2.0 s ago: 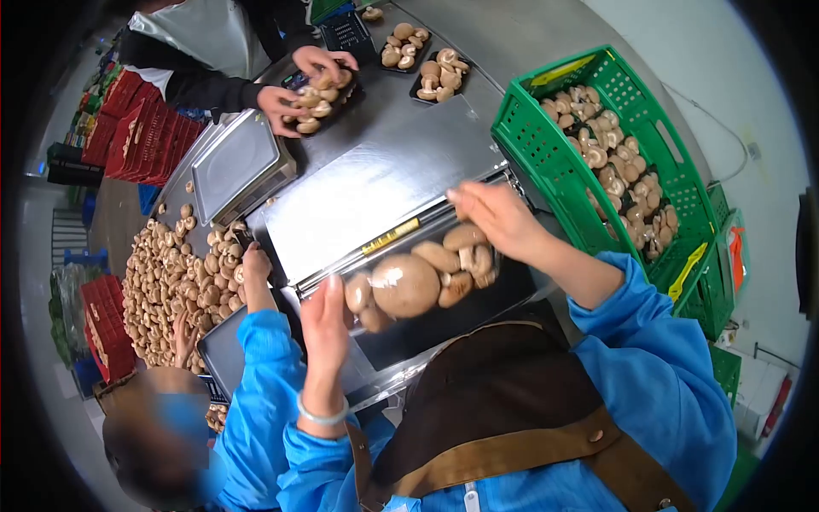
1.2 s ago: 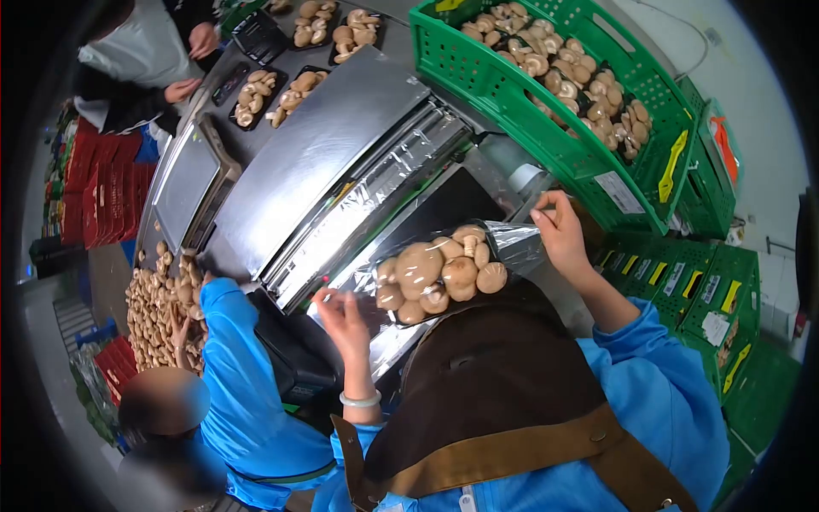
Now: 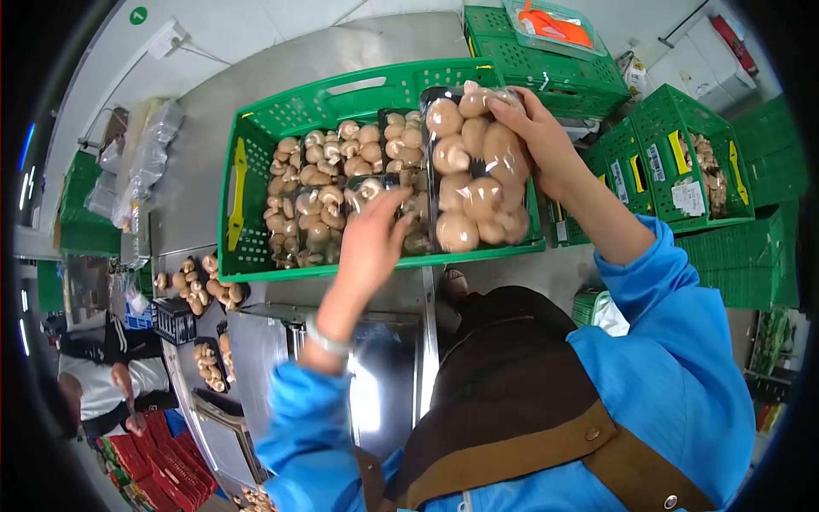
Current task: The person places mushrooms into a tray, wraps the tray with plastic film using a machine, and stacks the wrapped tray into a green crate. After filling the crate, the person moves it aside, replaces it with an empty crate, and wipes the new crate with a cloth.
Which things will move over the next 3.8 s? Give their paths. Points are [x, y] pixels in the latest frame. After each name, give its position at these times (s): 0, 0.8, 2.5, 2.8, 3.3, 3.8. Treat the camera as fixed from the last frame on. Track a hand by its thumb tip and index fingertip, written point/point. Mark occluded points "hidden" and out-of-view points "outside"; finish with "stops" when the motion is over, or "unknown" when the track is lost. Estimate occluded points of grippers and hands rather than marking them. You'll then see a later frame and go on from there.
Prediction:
black tray of mushrooms: [477, 169] [474, 208] [697, 341] [697, 341] hidden hidden
green crate with yellow latches: [377, 173] [377, 173] [516, 169] [533, 161] [560, 173] [582, 184]
left hand: [413, 225]/[411, 198] [418, 220]/[433, 181] [272, 200]/[274, 214] [289, 170]/[279, 190] unknown
right hand: [484, 120]/[484, 106] [469, 219]/[463, 206] [726, 203]/[724, 166] [738, 187]/[734, 149] unknown

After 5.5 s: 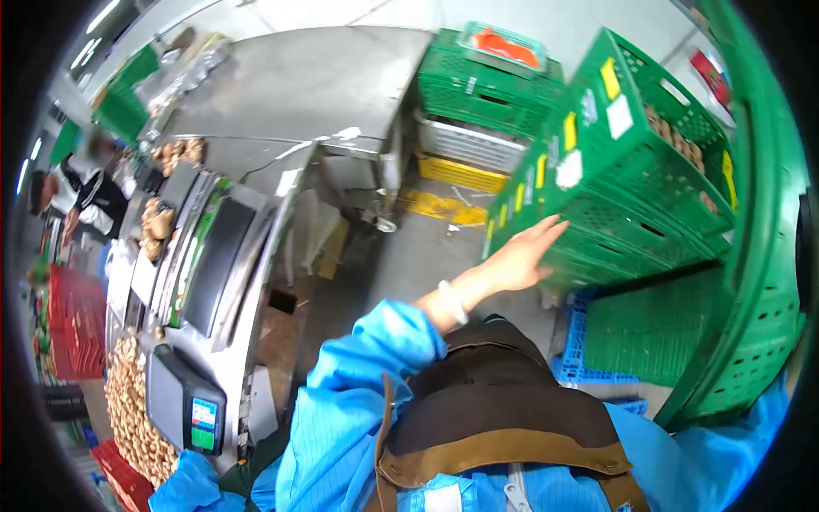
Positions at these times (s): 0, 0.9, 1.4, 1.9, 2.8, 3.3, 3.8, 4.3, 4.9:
green folding crate with yellow latches: [761, 256] [335, 81] [337, 80] [356, 122] [331, 75] [371, 104] [424, 109] stops
white cloth sheet: hidden [354, 67] [354, 67] [357, 121] [431, 47] [516, 264] stops
black tray of mushrooms: [156, 228] [156, 228] [156, 228] [156, 228] [156, 228] [156, 228] [156, 228] [156, 228] [242, 256]
clear plastic wrapping film: hidden hidden hidden hidden hidden hidden [277, 271] [274, 276] [260, 275]
left hand: [525, 259]/[534, 213] [315, 96]/[313, 85] [296, 105]/[294, 116] [326, 127]/[318, 125] [266, 94]/[267, 88] [323, 126]/[318, 117] [196, 315]/[195, 320] [226, 334]/[234, 346] [190, 266]/[196, 270]

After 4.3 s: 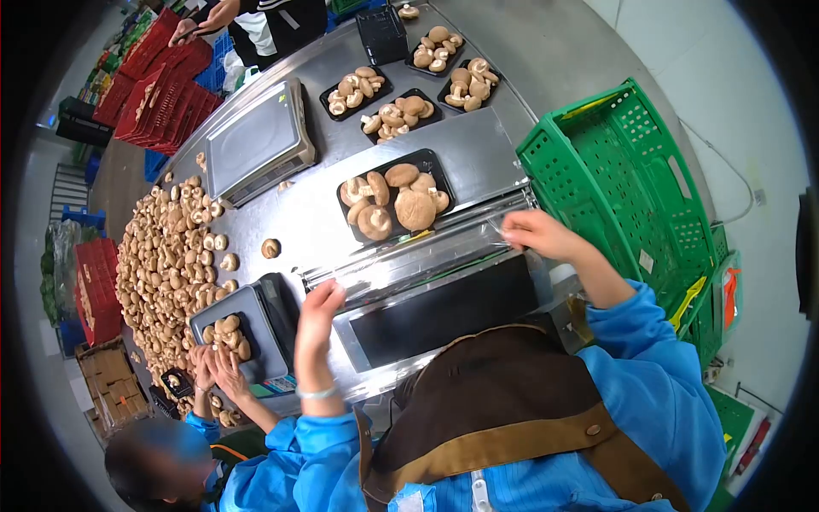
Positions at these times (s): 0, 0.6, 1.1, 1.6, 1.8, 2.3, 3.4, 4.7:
black tray of mushrooms: [395, 198] [396, 205] [410, 234] [452, 318] [454, 322] [487, 328] [652, 182] [594, 143]
clear plastic wrapping film: [416, 260] [395, 227] [409, 248] [433, 249] stops
left hand: [340, 285]/[339, 299] [340, 177]/[342, 184] [344, 221]/[353, 235] [397, 303]/[396, 319] [401, 318]/[394, 318] [438, 304]/[444, 291] [622, 253]/[633, 245] [628, 126]/[622, 103]
right hand: [505, 233]/[512, 237] [410, 154]/[419, 149] [437, 193]/[444, 191] [480, 278]/[493, 279] [497, 285]/[505, 281] [545, 312]/[547, 306] [673, 181]/[658, 174] [658, 123]/[656, 125]

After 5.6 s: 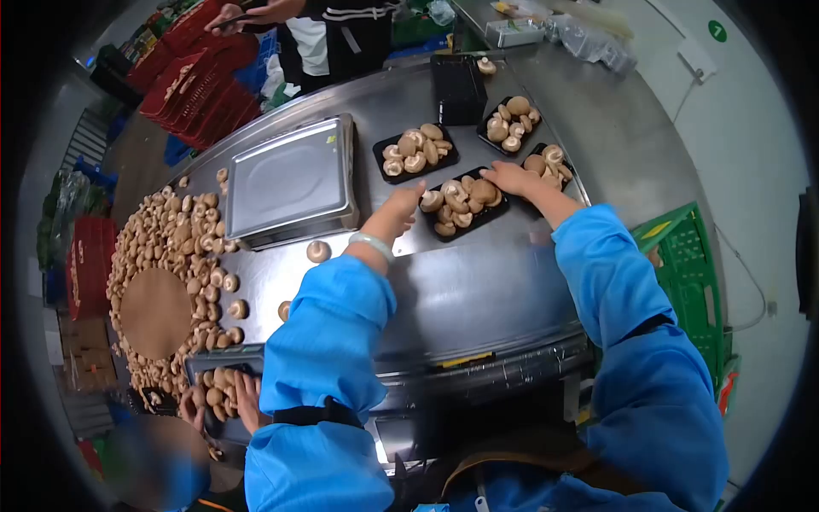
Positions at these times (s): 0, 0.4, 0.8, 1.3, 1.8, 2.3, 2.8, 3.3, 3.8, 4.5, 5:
black tray of mushrooms: [462, 202] [451, 185] [469, 269] [476, 314] [476, 314] [475, 329] [504, 439] [484, 430] [511, 437] [569, 497] [663, 313]
clear plastic wrapping film: [481, 365] [481, 365] [481, 365] [471, 373] [493, 378] [467, 346] [498, 416] [515, 386] [515, 386] [515, 386] hidden
left hand: [428, 182]/[413, 196] [426, 170]/[419, 185] [422, 259]/[414, 255] [366, 389]/[356, 387] [346, 385]/[356, 398] [424, 296]/[434, 303] [425, 425]/[425, 440] [428, 428]/[423, 428] [485, 419]/[498, 407] [603, 496]/[611, 472] [650, 255]/[631, 255]
right hand: [480, 171]/[493, 167] [467, 160]/[483, 155] [510, 243]/[527, 214] [573, 346]/[585, 329] [647, 340]/[638, 349] [508, 289]/[512, 289] [572, 397]/[567, 396] [539, 404]/[544, 400] [567, 420]/[569, 418] outside/[611, 474] [692, 309]/[679, 310]

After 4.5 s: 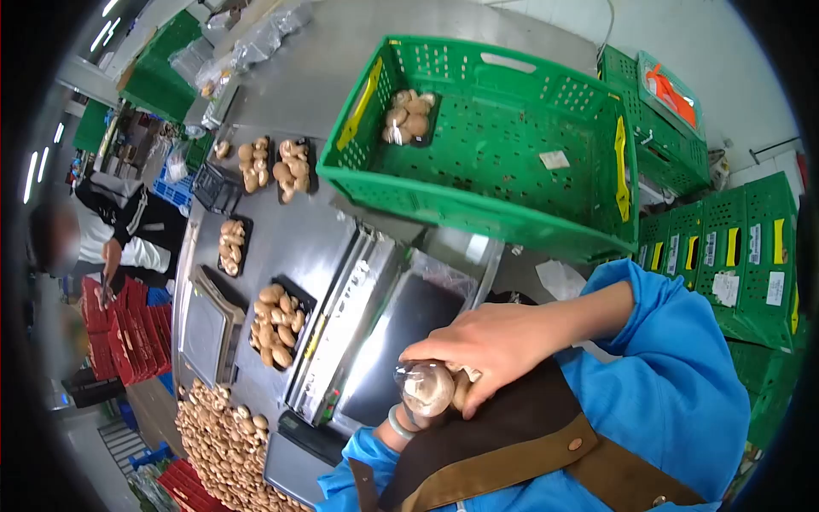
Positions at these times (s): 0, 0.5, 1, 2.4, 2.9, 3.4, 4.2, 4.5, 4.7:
black tray of mushrooms: [442, 384] [470, 117] [447, 118] stops
black tray of mushrooms: [278, 325] [278, 325] [278, 325] [278, 325] [278, 325] [311, 326] [394, 363] [409, 371] [436, 342]
clear plastic wrapping film: [339, 326] hidden hidden [338, 340] [271, 318] [328, 334] [347, 326] stops
left hand: [474, 361]/[483, 324] [386, 116]/[384, 131] [389, 103]/[396, 110] [309, 385]/[309, 395] [206, 351]/[211, 345] [263, 343]/[278, 346] [356, 394]/[352, 397] [349, 404]/[345, 409] [374, 363]/[363, 347]
right hand: [475, 399]/[421, 342] [480, 90]/[490, 100] [460, 102]/[484, 105] [356, 281]/[363, 269] [243, 237]/[244, 241] [290, 288]/[298, 284] [393, 317]/[401, 307] [449, 303]/[448, 293] [481, 287]/[482, 282]

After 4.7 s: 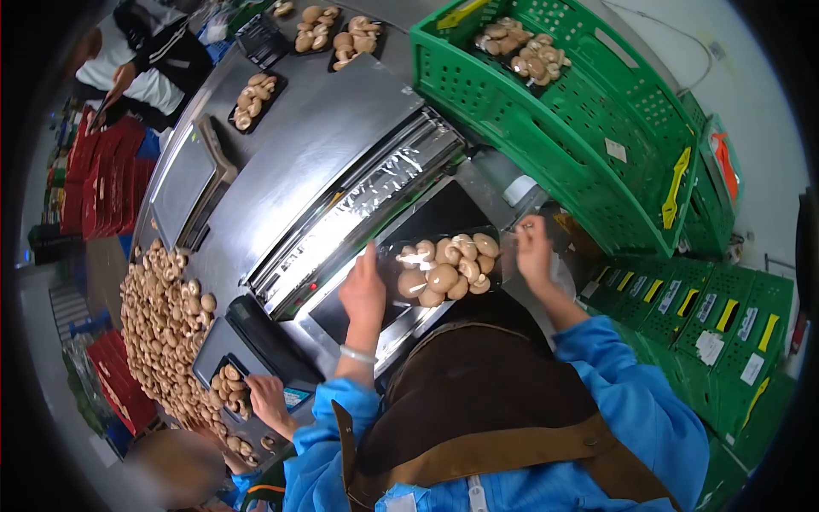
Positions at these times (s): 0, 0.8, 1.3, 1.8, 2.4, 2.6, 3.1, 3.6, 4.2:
black tray of mushrooms: [447, 268] [543, 248] [570, 92] [568, 86] stops
black tray of mushrooms: [232, 388] [232, 388] [232, 388] [232, 388] [285, 191] [297, 172] [285, 172] [285, 172] [305, 191]
clear plastic wrapping film: [356, 211] [356, 211] [356, 211] [356, 211] [356, 211] [356, 211] [352, 221] [272, 179] [333, 213]
left hand: [373, 265]/[371, 241] [565, 248]/[568, 228] [485, 175]/[486, 172] [386, 208]/[388, 203] [229, 201]/[235, 192] [252, 179]/[256, 172] [277, 277]/[272, 287] [157, 229]/[168, 226] [258, 196]/[271, 211]
right hand: [517, 227]/[520, 222] [582, 236]/[558, 169] [590, 79]/[590, 89] [560, 79]/[573, 55] [275, 181]/[274, 145] [294, 156]/[294, 124] [405, 147]/[420, 139] [319, 42]/[311, 58] [316, 149]/[331, 146]

